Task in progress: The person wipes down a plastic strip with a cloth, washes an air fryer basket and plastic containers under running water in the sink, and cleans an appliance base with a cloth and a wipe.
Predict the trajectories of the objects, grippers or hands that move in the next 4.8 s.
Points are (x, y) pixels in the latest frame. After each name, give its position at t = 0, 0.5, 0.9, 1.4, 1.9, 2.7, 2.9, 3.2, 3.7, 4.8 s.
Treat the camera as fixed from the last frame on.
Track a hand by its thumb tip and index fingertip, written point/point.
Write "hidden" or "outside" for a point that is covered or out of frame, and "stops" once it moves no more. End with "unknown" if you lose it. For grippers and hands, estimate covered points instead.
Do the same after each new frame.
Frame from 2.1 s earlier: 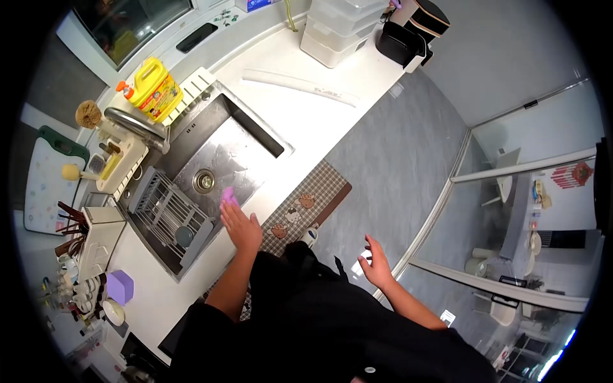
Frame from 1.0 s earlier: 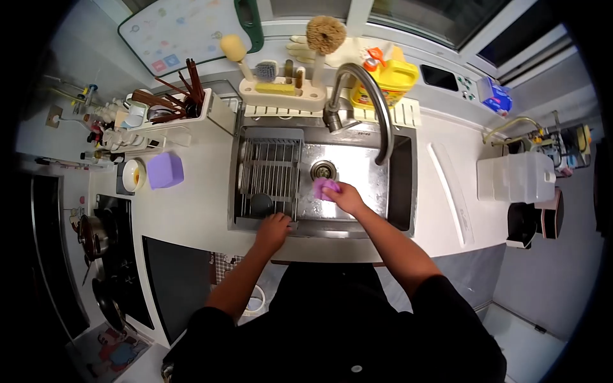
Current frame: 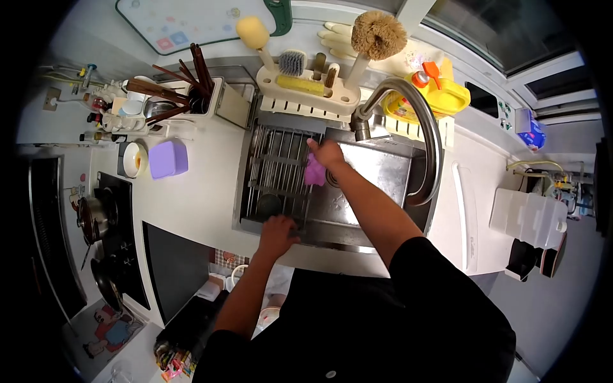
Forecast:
purple cloth: (315, 171) (416, 190) (334, 200) (376, 177) (369, 242) (373, 258) (376, 261) (379, 265) (384, 275) (417, 270)
curved steel faucet: (418, 99) (419, 107) (341, 120) (340, 100) (341, 82) stops
left hand: (298, 241)/(294, 227) (295, 215)/(292, 207) (296, 200)/(295, 184) (267, 146)/(273, 141) (287, 154)/(294, 154) (296, 170)/(302, 168) (270, 185)/(273, 182) (276, 195)/(275, 188) (289, 170)/(290, 167) (416, 249)/(426, 229)
right hand: (307, 141)/(321, 150) (428, 180)/(417, 167) (339, 169)/(335, 154) (374, 160)/(376, 140) (378, 232)/(387, 199) (382, 253)/(385, 228) (383, 257)/(386, 233) (387, 263)/(389, 241) (396, 272)/(396, 254) (421, 267)/(429, 250)

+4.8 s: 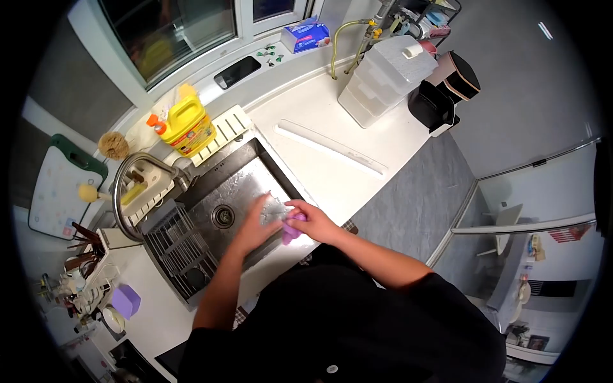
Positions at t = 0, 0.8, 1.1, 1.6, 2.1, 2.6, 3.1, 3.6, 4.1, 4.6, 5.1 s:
purple cloth: (292, 227) (274, 126) (297, 137) (290, 134) (324, 153) (307, 142) (343, 166) (288, 131) (336, 161) (365, 181) (325, 161)
long translucent plastic strip: (332, 147) (324, 151) stops
left hand: (273, 215)/(266, 195) (288, 133)/(284, 126) (311, 150)/(310, 142) (298, 138)/(295, 137) (330, 161)/(330, 157) (306, 145)/(303, 140) (342, 169)/(344, 164) (287, 131)/(285, 131) (348, 167)/(346, 164) (362, 177)/(364, 176) (323, 161)/(322, 157)
right hand: (290, 223)/(286, 205) (335, 152)/(330, 147) (334, 150)/(329, 146) (332, 151)/(328, 145) (331, 150)/(328, 145) (332, 151)/(329, 146) (331, 151)/(324, 143) (331, 150)/(327, 145) (330, 149)/(326, 143) (332, 151)/(329, 147) (339, 154)/(337, 152)

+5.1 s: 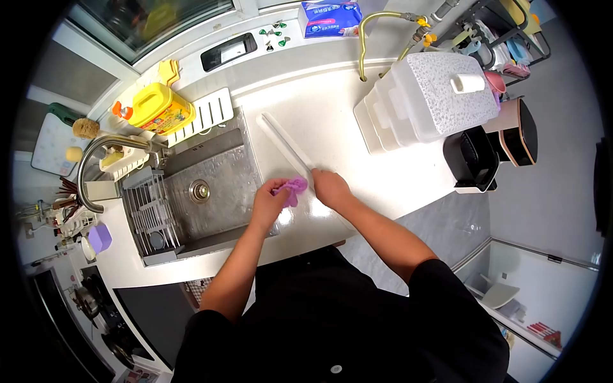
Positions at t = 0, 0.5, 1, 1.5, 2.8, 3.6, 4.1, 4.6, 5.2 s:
purple cloth: (292, 190) (328, 152) (270, 118) (338, 198) (329, 205) (294, 231) (314, 178) (310, 150) (310, 150)
long translucent plastic strip: (306, 169) (307, 170) (308, 170) (311, 173) (207, 261) (130, 267) stops
left hand: (289, 189)/(291, 183) (316, 162)/(305, 149) (304, 162)/(281, 145) (305, 157)/(283, 142) (203, 271)/(204, 266) (121, 275)/(122, 271) (127, 265)/(125, 258) (183, 218)/(185, 208) (260, 242)/(258, 232)
right hand: (320, 182)/(319, 178) (329, 152)/(329, 136) (274, 126)/(274, 127) (350, 210)/(341, 206) (321, 217)/(318, 207) (276, 246)/(274, 236) (290, 198)/(294, 188) (376, 210)/(388, 202) (489, 189)/(492, 177)

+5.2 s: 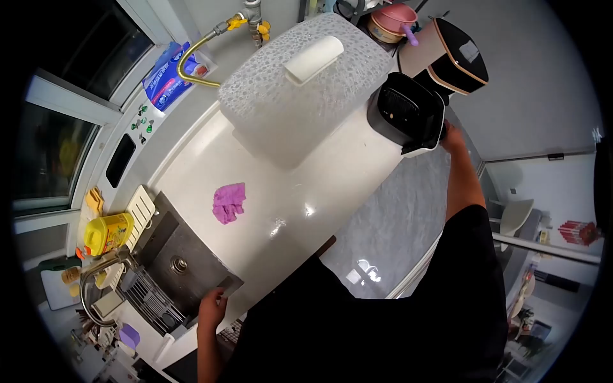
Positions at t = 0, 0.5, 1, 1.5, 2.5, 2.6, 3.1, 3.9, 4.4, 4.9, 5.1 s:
curved steel faucet: (84, 280) (84, 280) (84, 280) (88, 301) (96, 300) stops
black and white air fryer basket: (408, 113) (420, 144) (298, 261) (174, 308) (173, 300) (174, 295) (166, 301) (170, 306) stops
yellow sponge: (101, 278) (101, 278) (101, 278) (101, 278) (101, 278) (101, 278) (101, 278) (100, 277) (163, 303) (180, 295) (187, 292)
left hand: (226, 299)/(223, 292) (236, 288)/(233, 279) (213, 300)/(210, 295) (113, 320)/(107, 316) (155, 294)/(143, 282) (161, 300)/(151, 291) (149, 320)/(140, 314) (99, 285)/(98, 280) (158, 303)/(151, 294) (180, 283)/(178, 277) (189, 295)/(189, 291)
right hand: (444, 136)/(443, 122) (442, 172)/(445, 163) (352, 273)/(356, 263) (186, 325)/(187, 318) (187, 304)/(180, 300) (184, 299)/(178, 296) (187, 291)/(179, 281) (183, 315)/(179, 305) (180, 315)/(179, 306) (179, 320)/(178, 313) (183, 316)/(183, 309)

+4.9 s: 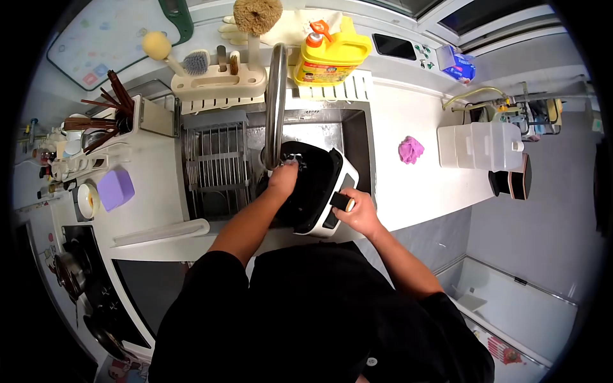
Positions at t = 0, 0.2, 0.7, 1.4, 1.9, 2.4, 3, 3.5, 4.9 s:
black and white air fryer basket: (312, 189) (312, 189) (310, 187) (315, 193) (320, 186) (326, 178) (350, 170) (331, 174) (293, 178)
yellow sponge: (301, 185) (306, 187) hidden hidden (311, 204) (280, 186) (220, 167) stops
left hand: (293, 173)/(294, 166) (305, 192)/(308, 188) (317, 171)/(316, 172) (320, 186)/(319, 185) (307, 199)/(311, 197) (281, 173)/(279, 161) (220, 165)/(209, 147) (289, 175)/(288, 168) (246, 189)/(239, 174)
right hand: (336, 210)/(341, 201) (343, 208)/(345, 200) (342, 212)/(344, 205) (350, 214)/(351, 209) (352, 213)/(352, 206) (351, 197)/(352, 186) (350, 180)/(347, 173) (381, 196)/(382, 191) (343, 188)/(338, 178)

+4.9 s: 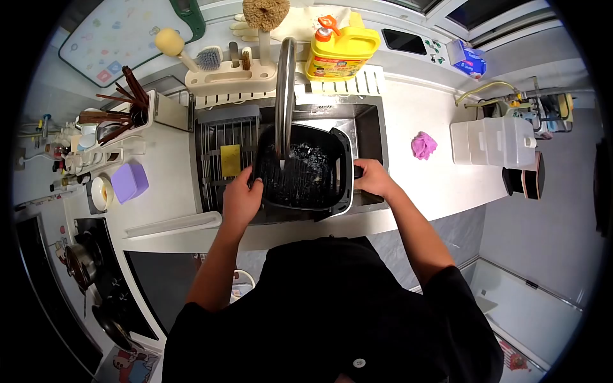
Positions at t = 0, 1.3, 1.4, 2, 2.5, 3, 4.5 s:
black and white air fryer basket: (305, 170) (367, 158) (369, 157) (376, 193) (387, 199) (390, 201) (369, 204)
yellow sponge: (230, 160) (231, 150) (229, 151) (326, 179) (354, 188) (373, 193) (243, 168)
left hand: (258, 180)/(252, 166) (234, 158)/(227, 145) (230, 154)/(224, 144) (326, 184)/(327, 169) (358, 203)/(358, 203) (363, 195)/(365, 195) (241, 164)/(242, 157)
right hand: (355, 182)/(350, 171) (369, 179)/(363, 173) (371, 179)/(366, 172) (402, 219)/(413, 209) (412, 223)/(421, 219) (413, 228)/(420, 221) (403, 230)/(408, 223)

